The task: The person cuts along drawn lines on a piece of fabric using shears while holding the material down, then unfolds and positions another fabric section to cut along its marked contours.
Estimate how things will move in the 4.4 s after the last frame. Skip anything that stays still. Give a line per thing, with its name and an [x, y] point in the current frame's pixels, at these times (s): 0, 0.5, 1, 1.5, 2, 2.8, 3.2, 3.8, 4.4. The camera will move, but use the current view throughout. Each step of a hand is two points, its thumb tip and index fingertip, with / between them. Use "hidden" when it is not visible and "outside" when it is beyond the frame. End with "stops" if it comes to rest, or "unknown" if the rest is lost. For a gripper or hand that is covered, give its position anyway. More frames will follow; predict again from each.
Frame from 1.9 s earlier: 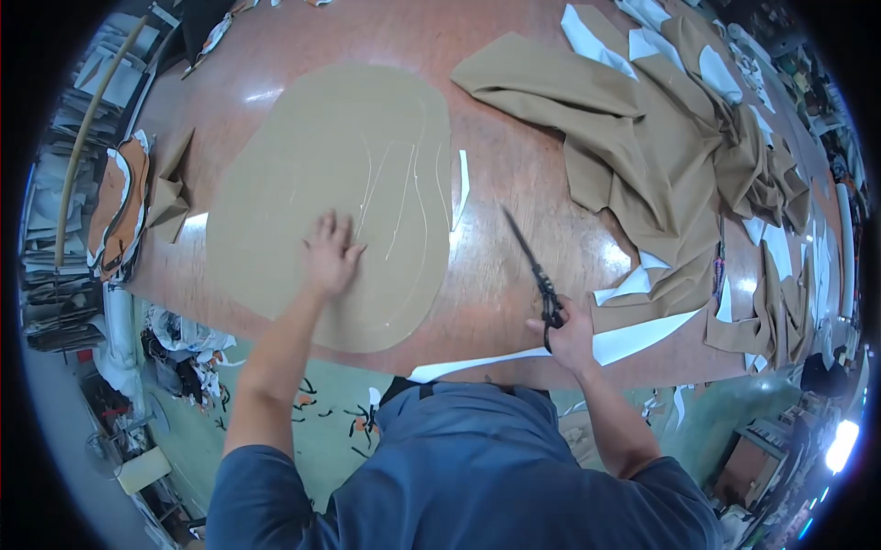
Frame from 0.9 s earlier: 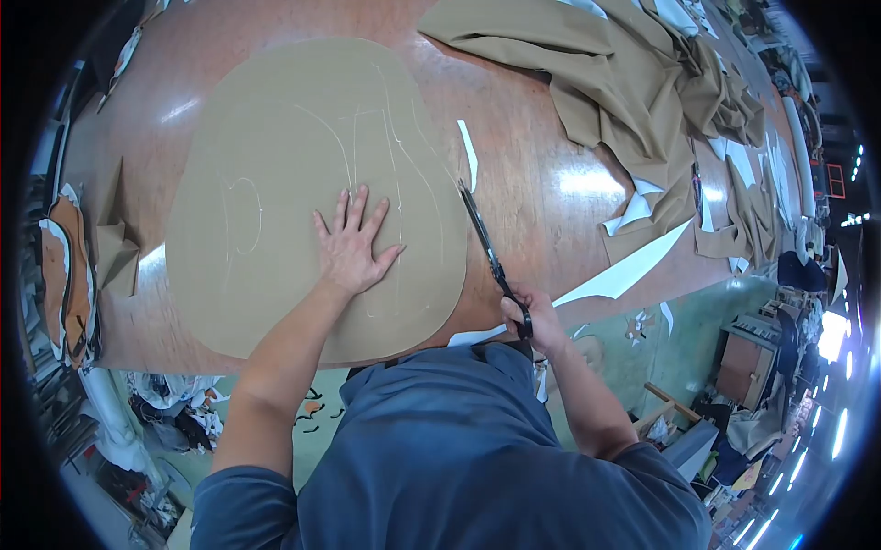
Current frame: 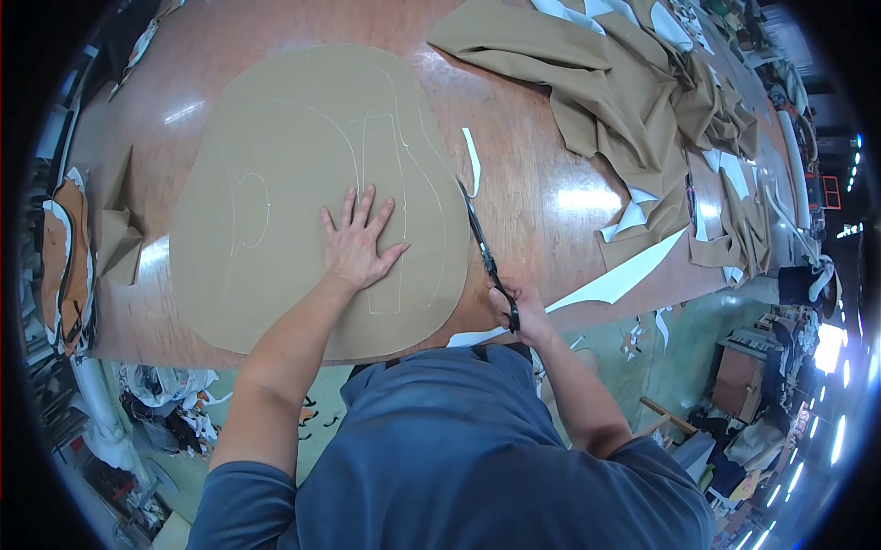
black tailor shears: [489, 260] [488, 258] [489, 258] [488, 257] [484, 255] [486, 255] [490, 251] [487, 241] [485, 235]
right hand: [488, 291]/[487, 292] [488, 295]/[487, 290] [493, 293]/[489, 286] [497, 288]/[487, 285] [490, 284]/[486, 282] [488, 285]/[488, 282] [493, 285]/[495, 281] [491, 274]/[496, 273] [489, 268]/[493, 269]

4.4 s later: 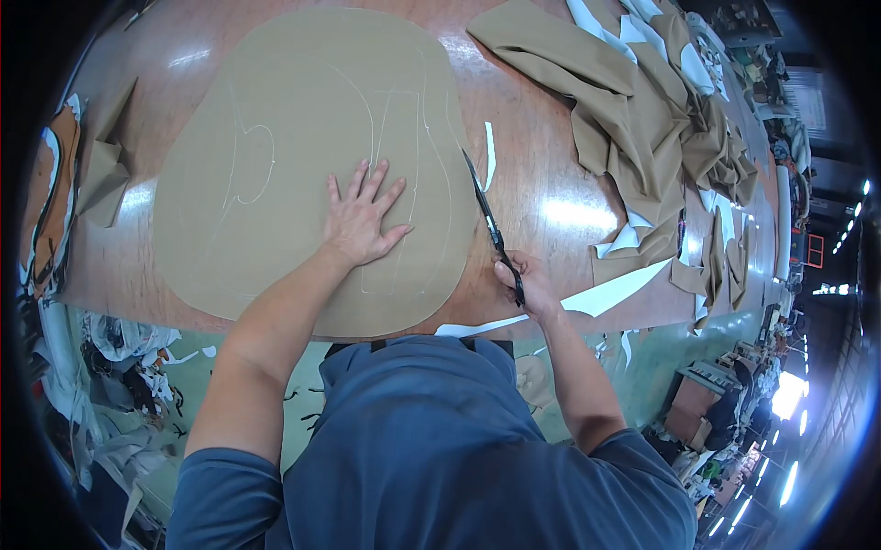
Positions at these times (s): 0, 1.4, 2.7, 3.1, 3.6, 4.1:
black tailor shears: [493, 231] [492, 221] [481, 196] [477, 193] [476, 185] [474, 180]
right hand: [493, 264]/[494, 265] [490, 253]/[494, 258] [476, 225]/[480, 229] [471, 220]/[476, 225] [466, 209]/[470, 218] [462, 202]/[466, 214]

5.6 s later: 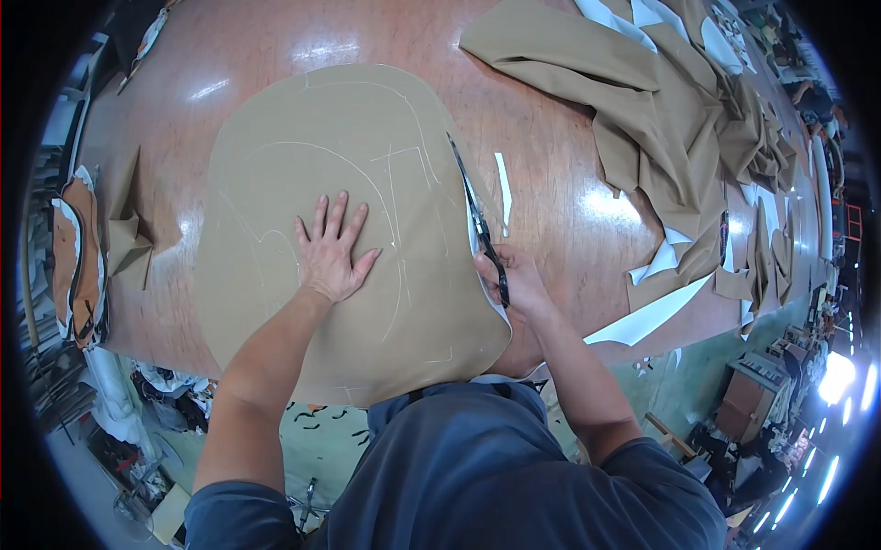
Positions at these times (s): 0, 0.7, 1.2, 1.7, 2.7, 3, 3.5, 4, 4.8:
black tailor shears: [479, 224] [474, 225] [474, 225] [469, 206] [467, 204] [465, 187] [468, 182] [472, 181] [467, 159]
right hand: [473, 255]/[477, 263] [464, 256]/[470, 266] [461, 258]/[468, 270] [456, 231]/[466, 244] [457, 233]/[468, 247] [455, 214]/[467, 227] [457, 209]/[468, 219] [464, 209]/[477, 218] [458, 187]/[473, 195]

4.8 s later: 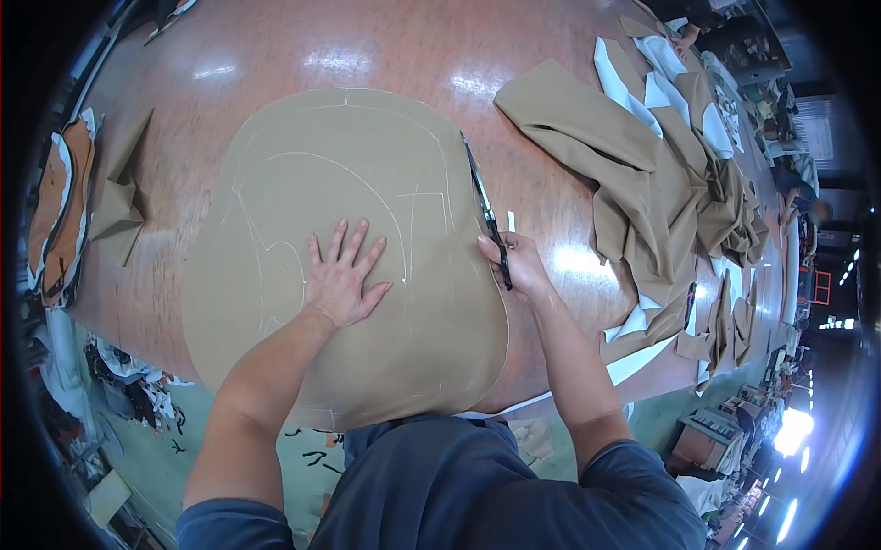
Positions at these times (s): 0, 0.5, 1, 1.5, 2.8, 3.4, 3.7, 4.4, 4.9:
black tailor shears: [489, 214] [496, 216] [492, 203] [499, 200] [501, 178] [509, 174] [500, 163] [500, 164] [524, 166]
right hand: [477, 239]/[486, 248] [489, 240]/[499, 252] [486, 228]/[494, 239] [494, 228]/[504, 236] [502, 206]/[517, 213] [512, 201]/[523, 205] [504, 188]/[515, 191] [503, 193]/[514, 193] [519, 200]/[538, 197]

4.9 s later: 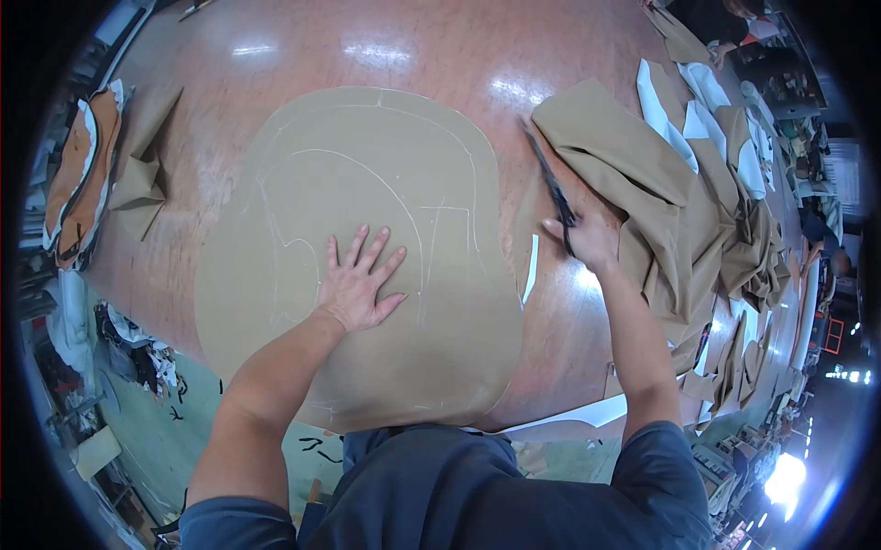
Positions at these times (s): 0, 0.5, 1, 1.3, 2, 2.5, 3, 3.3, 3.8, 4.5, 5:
black tailor shears: [555, 190] [598, 367] [561, 408] [564, 393] [565, 391] [565, 380] [566, 387] stops
rounded tan fabric piece with drawn lines: [362, 258] [361, 224] [338, 221] [316, 198] [329, 186] stops
right hand: [546, 225]/[566, 223] [574, 388]/[593, 385] [533, 423]/[549, 424] [534, 415]/[555, 417] [536, 411]/[557, 413] [533, 413]/[555, 417] [536, 408]/[559, 409] [534, 411]/[558, 413] [535, 410]/[560, 411] [535, 411]/[556, 413] [531, 414]/[552, 414]

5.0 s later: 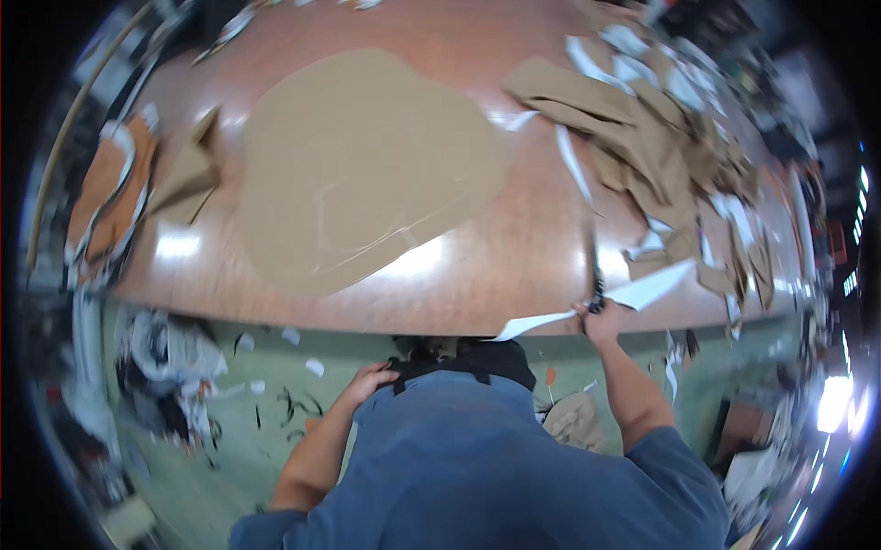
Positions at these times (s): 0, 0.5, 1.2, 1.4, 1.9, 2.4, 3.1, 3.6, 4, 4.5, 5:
black tailor shears: [596, 278] [597, 277] [649, 265] [651, 266] [652, 268] [639, 277] [599, 253] [562, 237] [566, 239] [601, 247] hidden
rounded tan fabric piece with drawn lines: [361, 168] [361, 168] [337, 177] [329, 179] [290, 201] [242, 202] [236, 212] stops
large tan fabric sheet with white backing: [626, 144] [626, 144] [626, 144] [626, 144] [626, 144] [626, 144] [626, 144] [626, 144] [626, 144] [641, 156] [519, 180]
left hand: [394, 375]/[389, 364] [393, 315]/[381, 299] [369, 266]/[352, 249] [354, 259]/[347, 252] [317, 239]/[285, 213] [273, 206]/[239, 196] [401, 266]/[384, 235] [414, 295]/[397, 265] [528, 278]/[532, 234] [598, 280]/[608, 257] [445, 242]/[432, 231]
right hand: [575, 306]/[593, 306] [581, 308]/[594, 309] [641, 293]/[647, 287] [641, 291]/[649, 286] [635, 291]/[643, 293] [618, 298]/[625, 299] [593, 294]/[605, 285] [572, 274]/[574, 260] [654, 228]/[673, 213] [610, 101]/[608, 100] [599, 242]/[609, 218]

